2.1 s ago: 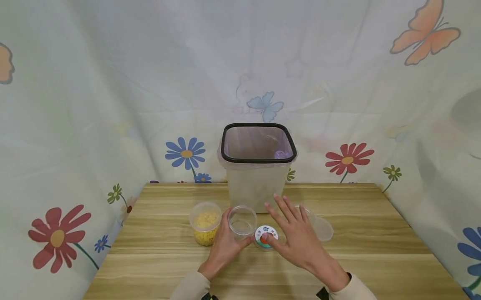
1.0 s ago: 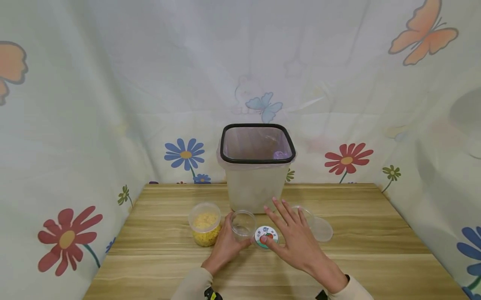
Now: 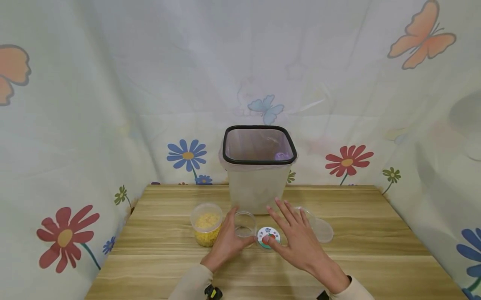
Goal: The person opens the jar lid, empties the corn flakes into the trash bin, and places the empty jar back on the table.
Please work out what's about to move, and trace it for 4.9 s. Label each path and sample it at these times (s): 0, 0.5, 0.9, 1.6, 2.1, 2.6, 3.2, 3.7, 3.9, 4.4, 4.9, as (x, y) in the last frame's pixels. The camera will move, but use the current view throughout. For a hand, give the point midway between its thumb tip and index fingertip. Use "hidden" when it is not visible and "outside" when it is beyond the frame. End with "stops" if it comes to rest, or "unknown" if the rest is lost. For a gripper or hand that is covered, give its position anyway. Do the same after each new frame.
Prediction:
left hand: (250, 219) (256, 216) (256, 215) (248, 212) (235, 207) (219, 206) (208, 210) (207, 218) (208, 219) (211, 222) (211, 216)

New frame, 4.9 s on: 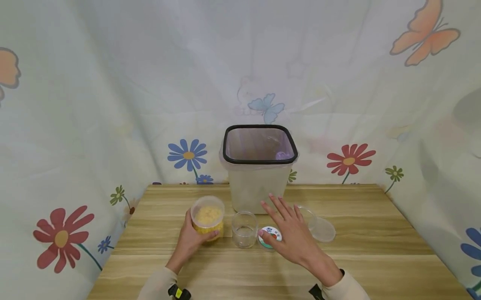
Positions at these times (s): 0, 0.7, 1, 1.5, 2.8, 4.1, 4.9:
clear jar of corn flakes: (208, 221) (220, 215) (230, 211) (239, 208) (246, 212) (250, 214) (251, 217)
translucent round jar lid: (207, 212) (224, 208) (235, 206) (246, 204) (258, 210) (261, 215) (263, 217)
left hand: (212, 216) (226, 211) (235, 209) (248, 207) (258, 209) (258, 213) (259, 215)

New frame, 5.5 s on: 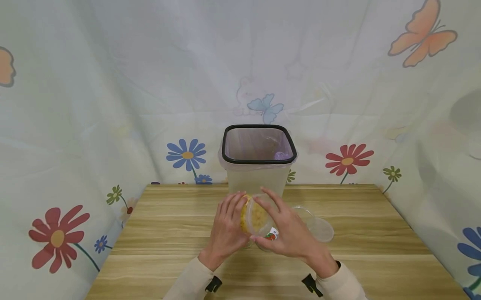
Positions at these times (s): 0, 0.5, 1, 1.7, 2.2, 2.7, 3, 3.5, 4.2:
right hand: (256, 215) (259, 206) (258, 211) (259, 218) (255, 213) (254, 205) (253, 208) (254, 211) (253, 214)

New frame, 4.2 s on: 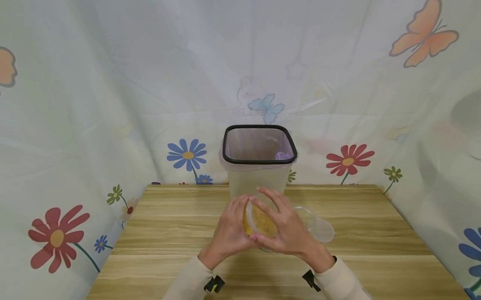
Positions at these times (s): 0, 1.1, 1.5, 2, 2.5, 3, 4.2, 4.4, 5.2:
right hand: (255, 213) (258, 209) (258, 219) (260, 207) (261, 204) (256, 214) (262, 201) (260, 204) (260, 219)

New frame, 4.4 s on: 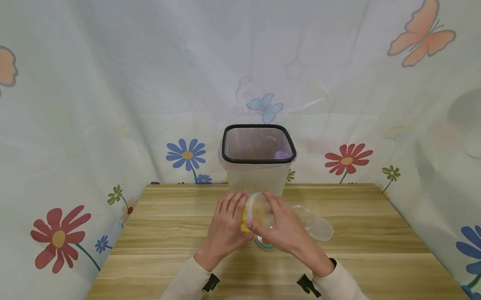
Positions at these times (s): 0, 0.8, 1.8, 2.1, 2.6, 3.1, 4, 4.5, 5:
clear jar of corn flakes: (248, 214) (247, 216) (246, 214) (246, 214) (240, 213) (225, 209) (187, 208) (172, 208) (165, 212)
translucent round jar lid: (259, 212) (258, 215) (257, 213) (256, 216) (259, 213) (256, 214) (225, 221) (209, 228) (203, 235)
left hand: (255, 212) (255, 213) (254, 211) (253, 213) (248, 209) (231, 206) (193, 207) (178, 207) (172, 210)
right hand: (259, 203) (259, 218) (255, 205) (254, 212) (256, 211) (253, 209) (223, 219) (206, 227) (201, 234)

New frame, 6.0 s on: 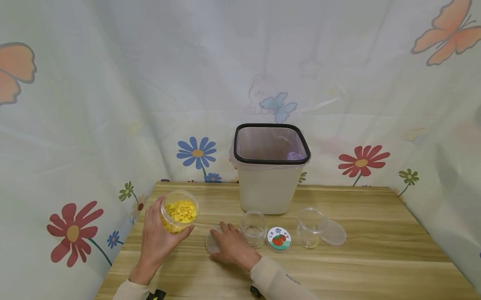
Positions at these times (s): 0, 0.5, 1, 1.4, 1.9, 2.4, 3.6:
clear jar of corn flakes: (180, 212) (178, 211) (180, 208) (184, 202) (195, 192) (209, 180) (226, 155)
left hand: (185, 211) (183, 210) (186, 206) (190, 201) (201, 191) (214, 179) (230, 155)
right hand: (216, 240) (209, 239) (209, 238) (217, 231) (234, 215) (263, 190) (298, 144)

